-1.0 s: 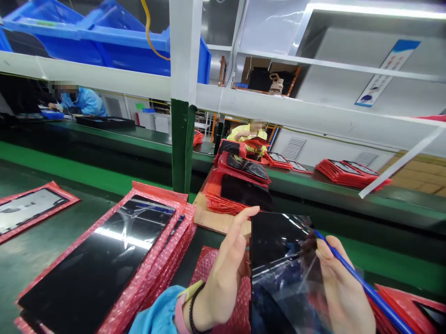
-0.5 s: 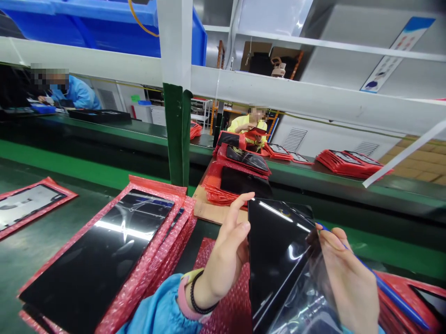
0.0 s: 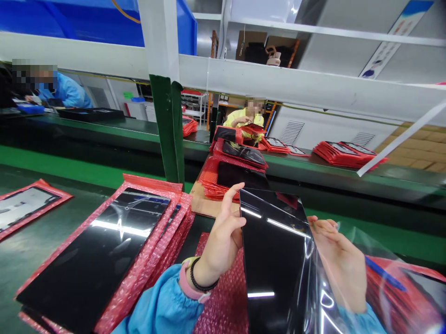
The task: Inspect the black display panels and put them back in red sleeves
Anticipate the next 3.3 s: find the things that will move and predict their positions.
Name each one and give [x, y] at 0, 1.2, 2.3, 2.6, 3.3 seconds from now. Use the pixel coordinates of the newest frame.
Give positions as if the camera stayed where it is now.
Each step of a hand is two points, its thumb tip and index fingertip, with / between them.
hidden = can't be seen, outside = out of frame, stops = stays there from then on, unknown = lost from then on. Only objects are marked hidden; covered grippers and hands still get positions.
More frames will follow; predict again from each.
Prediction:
blue pen: [369, 264] [346, 261] [270, 289] [271, 292] [190, 270]
black display panel: [279, 264] [275, 272] [224, 286] [179, 307] [105, 256]
red bubble sleeve: [224, 297] [224, 297] [201, 260] [168, 227] [142, 280]
left hand: [245, 220]/[240, 185] [241, 213]/[242, 186] [208, 314]/[214, 296] [153, 297]/[171, 233] [97, 204]/[105, 199]
right hand: [323, 229]/[336, 228] [300, 229]/[311, 221] [253, 278]/[260, 273] [255, 284]/[258, 275] [179, 260]/[193, 243]

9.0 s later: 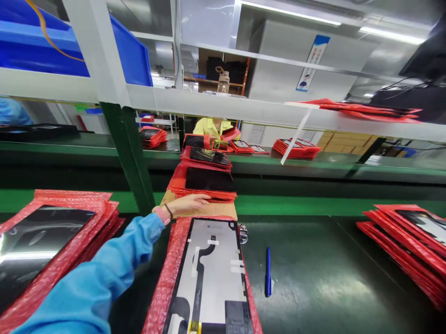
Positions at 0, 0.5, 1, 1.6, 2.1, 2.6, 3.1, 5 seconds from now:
blue pen: [268, 272] [266, 271] [256, 299] [289, 276] [255, 236] [239, 225] [259, 218] [261, 227]
black display panel: [211, 278] [208, 277] [209, 276] [218, 237] [216, 211] [212, 218] [216, 221] [226, 211]
left hand: [209, 196]/[210, 196] [180, 278]/[184, 266] unknown

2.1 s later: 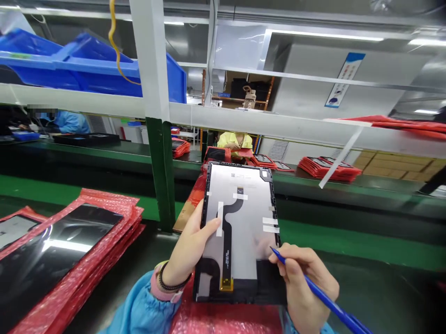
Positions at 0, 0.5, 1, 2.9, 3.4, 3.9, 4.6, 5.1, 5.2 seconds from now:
blue pen: [321, 295] [288, 268] [327, 270] [325, 280] [324, 290] [328, 290] [261, 263] [264, 254] [268, 257]
black display panel: [240, 234] [234, 241] [239, 246] [252, 235] [264, 228] [267, 236] [213, 210] [225, 214] [227, 216]
left hand: [221, 215]/[217, 194] [216, 217]/[210, 197] [219, 216]/[214, 196] [229, 253]/[258, 253] [243, 285]/[269, 291] [215, 213]/[213, 218] [174, 225]/[176, 228] [173, 205]/[175, 203] [174, 204]/[177, 202]
right hand: [292, 259]/[282, 258] [265, 251]/[284, 283] [337, 260]/[308, 261] [301, 265]/[271, 243] [301, 277]/[278, 249] [307, 272]/[275, 254] [246, 257]/[280, 221] [265, 269]/[277, 219] [267, 275]/[274, 220]

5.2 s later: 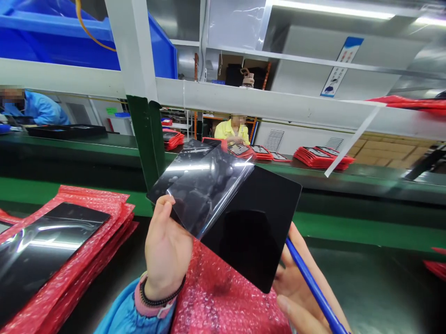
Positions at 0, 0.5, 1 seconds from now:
blue pen: [315, 288] [317, 296] [338, 307]
black display panel: [229, 212] [231, 213] [221, 232]
right hand: [285, 285]/[287, 216] [275, 271]/[290, 228] [290, 274]/[286, 281]

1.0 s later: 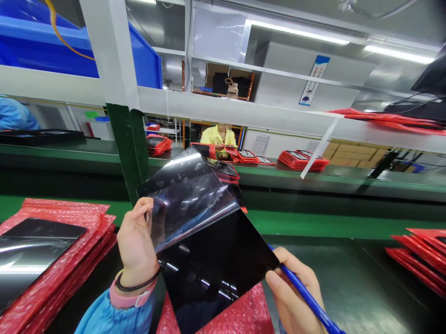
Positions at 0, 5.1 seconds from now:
blue pen: [305, 295] [297, 242]
black display panel: [203, 237] [240, 250]
left hand: [146, 208]/[149, 210] [214, 286]/[218, 219]
right hand: [267, 270]/[264, 278] [271, 236]/[286, 235]

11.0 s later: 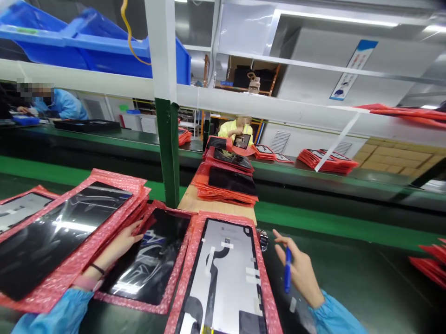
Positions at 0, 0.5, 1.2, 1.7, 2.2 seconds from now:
blue pen: [288, 267] [289, 310] [291, 300] [344, 290] [320, 255]
black display panel: [150, 255] [160, 246] stops
red bubble sleeve: [174, 269] [164, 292] stops
black display panel: [224, 278] [224, 278] [222, 279] [228, 260] [232, 220]
left hand: [148, 232]/[150, 222] [193, 250]/[195, 242] [201, 251]/[205, 238] [222, 246]/[224, 226] [216, 199]/[215, 187]
right hand: [276, 247]/[275, 247] [247, 286]/[258, 305] [249, 284]/[269, 307] [307, 253]/[285, 259] [274, 220]/[265, 217]

